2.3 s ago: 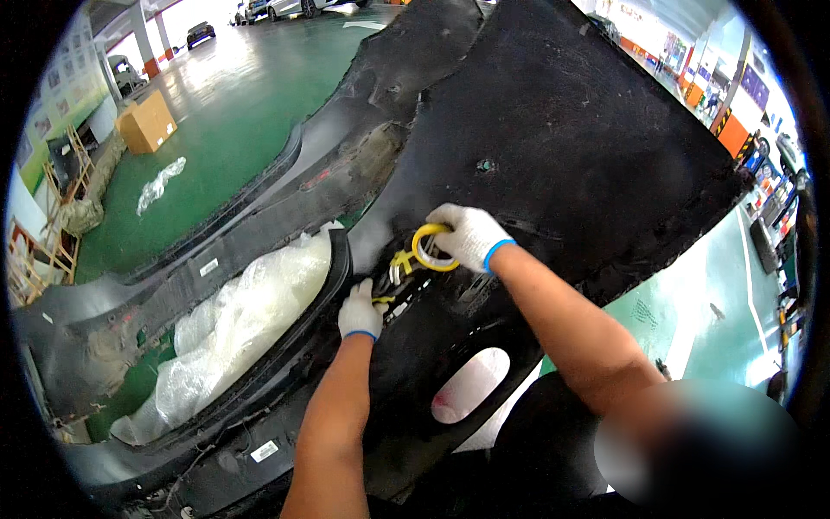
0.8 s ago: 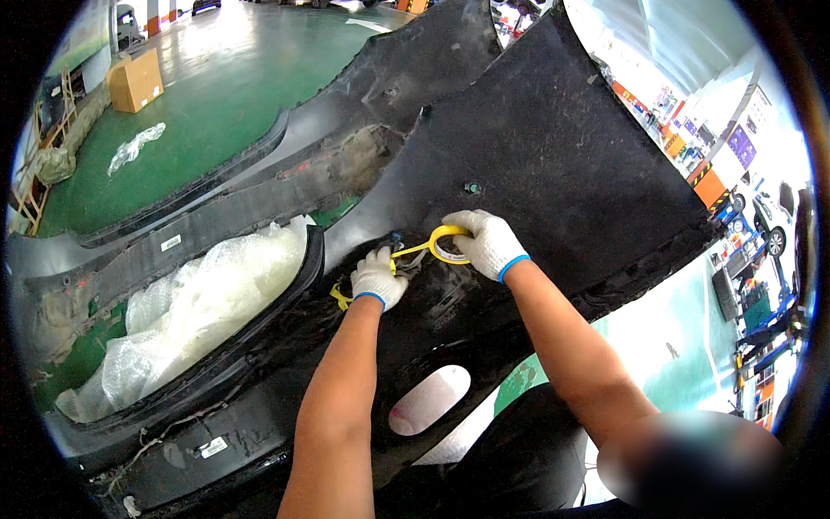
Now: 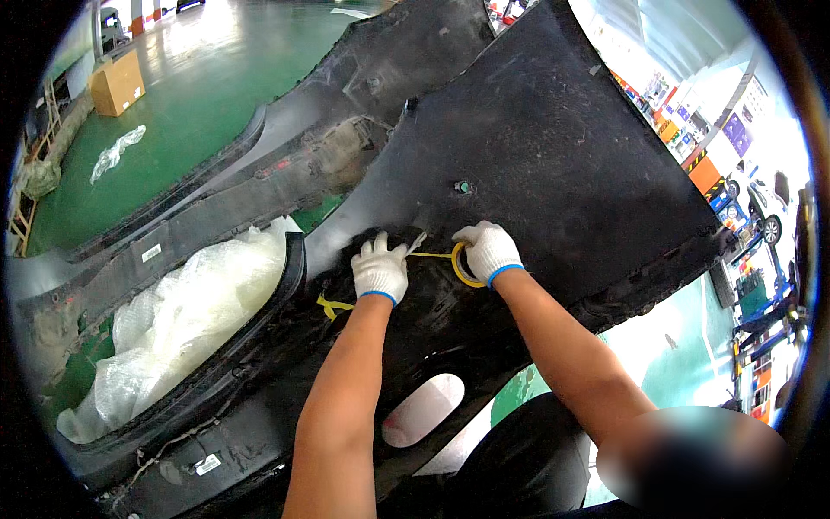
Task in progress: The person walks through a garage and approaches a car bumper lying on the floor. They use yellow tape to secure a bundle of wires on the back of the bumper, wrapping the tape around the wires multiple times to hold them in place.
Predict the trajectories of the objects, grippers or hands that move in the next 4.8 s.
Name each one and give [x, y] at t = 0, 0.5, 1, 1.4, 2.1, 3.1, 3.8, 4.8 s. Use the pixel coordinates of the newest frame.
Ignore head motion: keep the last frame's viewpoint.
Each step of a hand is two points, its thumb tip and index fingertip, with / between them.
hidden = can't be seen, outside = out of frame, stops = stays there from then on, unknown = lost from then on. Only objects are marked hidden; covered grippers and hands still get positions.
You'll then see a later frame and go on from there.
yellow tape roll: [468, 263] [457, 266] [462, 267] [464, 287] [472, 325] [465, 322] [434, 344] [367, 338]
left hand: [400, 262]/[399, 248] [405, 263]/[411, 250] [414, 255]/[408, 245] [413, 264]/[411, 260] [418, 264]/[411, 257] [457, 283]/[457, 277] [421, 293]/[410, 291] [359, 344]/[339, 341]
right hand: [468, 249]/[457, 237] [465, 259]/[459, 254] [469, 258]/[460, 250] [470, 278]/[464, 272] [490, 318]/[479, 294] [484, 320]/[483, 302] [450, 342]/[445, 324] [416, 343]/[419, 338]

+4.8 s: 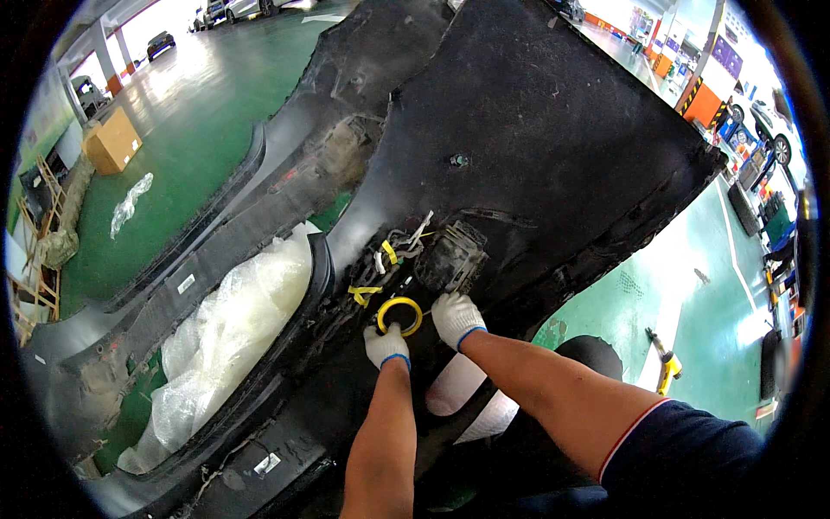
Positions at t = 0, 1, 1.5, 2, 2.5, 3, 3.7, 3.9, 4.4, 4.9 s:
yellow tape roll: [399, 317] [354, 314] [343, 281] [332, 264] [354, 227] [381, 229] [424, 210] [443, 210] [472, 228] [482, 224]
left hand: [394, 323]/[375, 325] [351, 323]/[354, 316] [342, 289]/[340, 287] [335, 265]/[333, 260] [366, 245]/[360, 234] [377, 247]/[367, 239] [387, 243]/[381, 239] [401, 244]/[398, 246] [430, 258]/[410, 244] [430, 254]/[409, 245]
right hand: [446, 313]/[449, 308] [397, 229]/[391, 208] [399, 261]/[384, 253] [405, 271]/[394, 267] [405, 272]/[397, 269] [391, 218]/[385, 201] [415, 203]/[401, 205] [427, 210]/[419, 210] [470, 214]/[450, 223] [477, 214]/[465, 216]

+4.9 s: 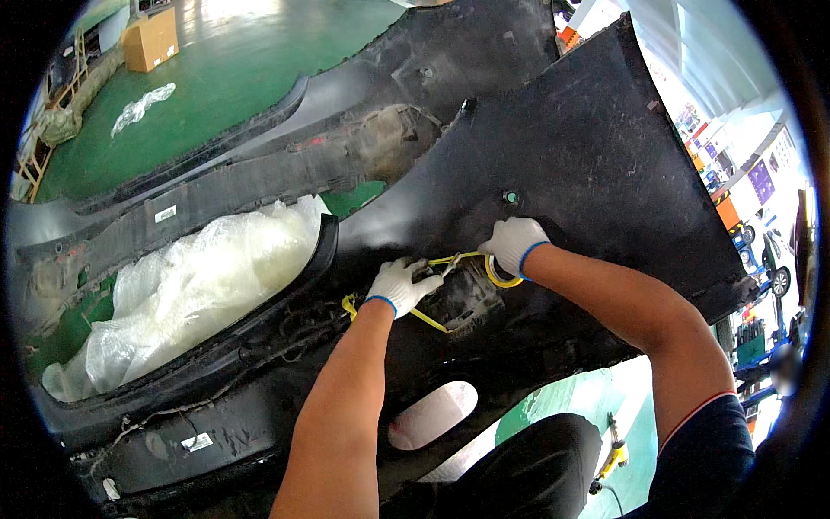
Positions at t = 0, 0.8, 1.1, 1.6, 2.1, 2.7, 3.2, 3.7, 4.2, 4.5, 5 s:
yellow tape roll: [504, 269] [504, 294] [507, 292] [523, 319] [480, 341] [458, 345] [478, 350] [444, 345] [418, 339] [386, 337] [355, 325]
left hand: [440, 280]/[419, 261] [443, 282]/[439, 252] [460, 283]/[469, 260] [466, 285]/[475, 262] [464, 288]/[473, 263] [464, 287]/[475, 262] [468, 304]/[485, 283] [468, 295]/[481, 272] [413, 348]/[392, 339] [384, 346]/[379, 344] [359, 335]/[355, 328]
right hand: [504, 256]/[489, 253] [502, 283]/[501, 279] [503, 282]/[497, 280] [526, 303]/[507, 291] [494, 331]/[498, 307] [473, 337]/[479, 331] [493, 346]/[495, 313] [462, 343]/[472, 318] [428, 345]/[450, 324] [406, 346]/[437, 329] [386, 325]/[392, 330]

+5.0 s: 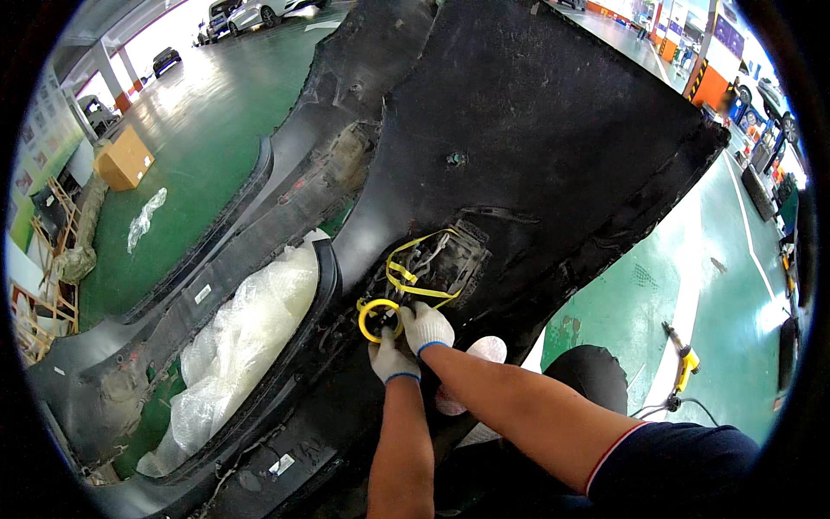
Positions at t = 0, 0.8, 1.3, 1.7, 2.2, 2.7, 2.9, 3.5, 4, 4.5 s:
yellow tape roll: [380, 320] [358, 286] [360, 262] [362, 244] [350, 253] [327, 271] [262, 256] [160, 362] [266, 447] [381, 404]
left hand: [385, 327]/[382, 324] [353, 288]/[352, 287] [346, 261]/[344, 256] [354, 250]/[343, 251] [359, 265]/[353, 252] [336, 268]/[340, 267] [282, 259]/[276, 257] [180, 371]/[172, 371] [283, 466]/[272, 460] [272, 481]/[259, 480]
right hand: [404, 311]/[414, 314] [388, 275]/[379, 265] [380, 263]/[384, 254] [377, 272]/[385, 262] [376, 263]/[376, 263] [383, 265]/[388, 261] [389, 268]/[393, 260] [401, 260]/[405, 252] [332, 313]/[322, 299] [373, 401]/[369, 395]

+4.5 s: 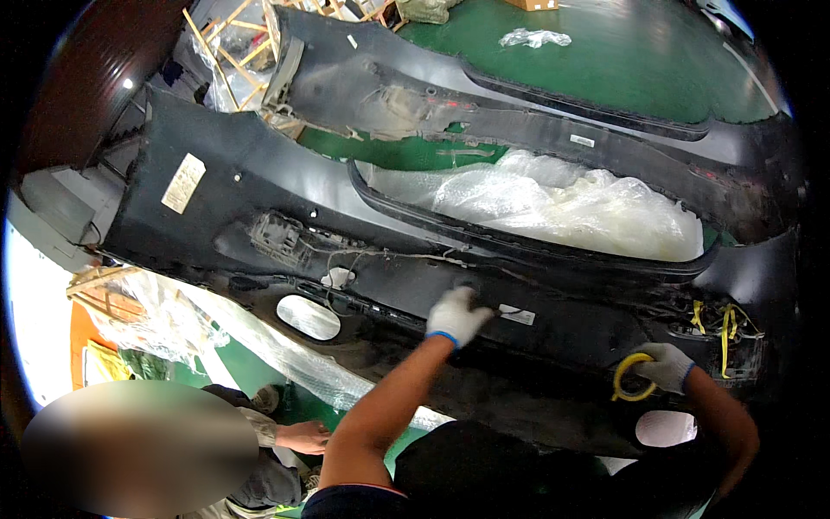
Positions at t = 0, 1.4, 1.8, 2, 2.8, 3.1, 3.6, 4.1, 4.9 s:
yellow tape roll: [635, 376] [582, 445] [570, 382] [559, 312] [520, 290] [475, 284] [433, 340] [407, 316] [488, 314]
left hand: [487, 312]/[469, 295] [349, 227]/[357, 229] [369, 282]/[356, 284] [402, 281]/[387, 273] [480, 287]/[492, 287] [443, 286]/[449, 286] [403, 334]/[411, 334] [384, 319]/[387, 314] [369, 313]/[388, 291]
right hand: [639, 368]/[635, 360] [588, 440]/[580, 433] [570, 381]/[563, 371] [563, 312]/[555, 301] [521, 302]/[513, 278] [474, 295]/[470, 277] [422, 329]/[439, 330] [406, 324]/[414, 322] [469, 311]/[475, 312]

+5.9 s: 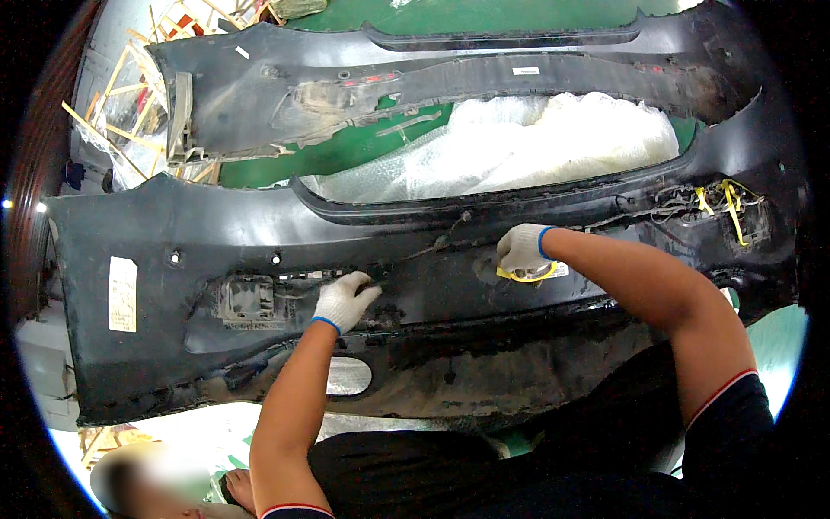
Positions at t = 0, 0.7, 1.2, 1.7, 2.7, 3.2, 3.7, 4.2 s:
yellow tape roll: [529, 270] [533, 272] [537, 273] [489, 285] [413, 268] [390, 267] [384, 292] [392, 293]
bumper wiring harness: [444, 241] [446, 245] [457, 247] [456, 243] [493, 255] [470, 269] [489, 245] [495, 246]
left hand: [377, 294]/[369, 287] [363, 277]/[350, 270] [374, 282]/[364, 270] [375, 272]/[365, 266] [375, 298]/[377, 267] [384, 285]/[378, 270] [367, 266]/[358, 258] [366, 282]/[362, 264]
right hand: [506, 270]/[505, 267] [507, 268]/[507, 266] [509, 268]/[508, 264] [463, 281]/[461, 281] [389, 247]/[388, 251] [364, 261]/[365, 259] [377, 264]/[373, 266] [369, 265]/[376, 269]

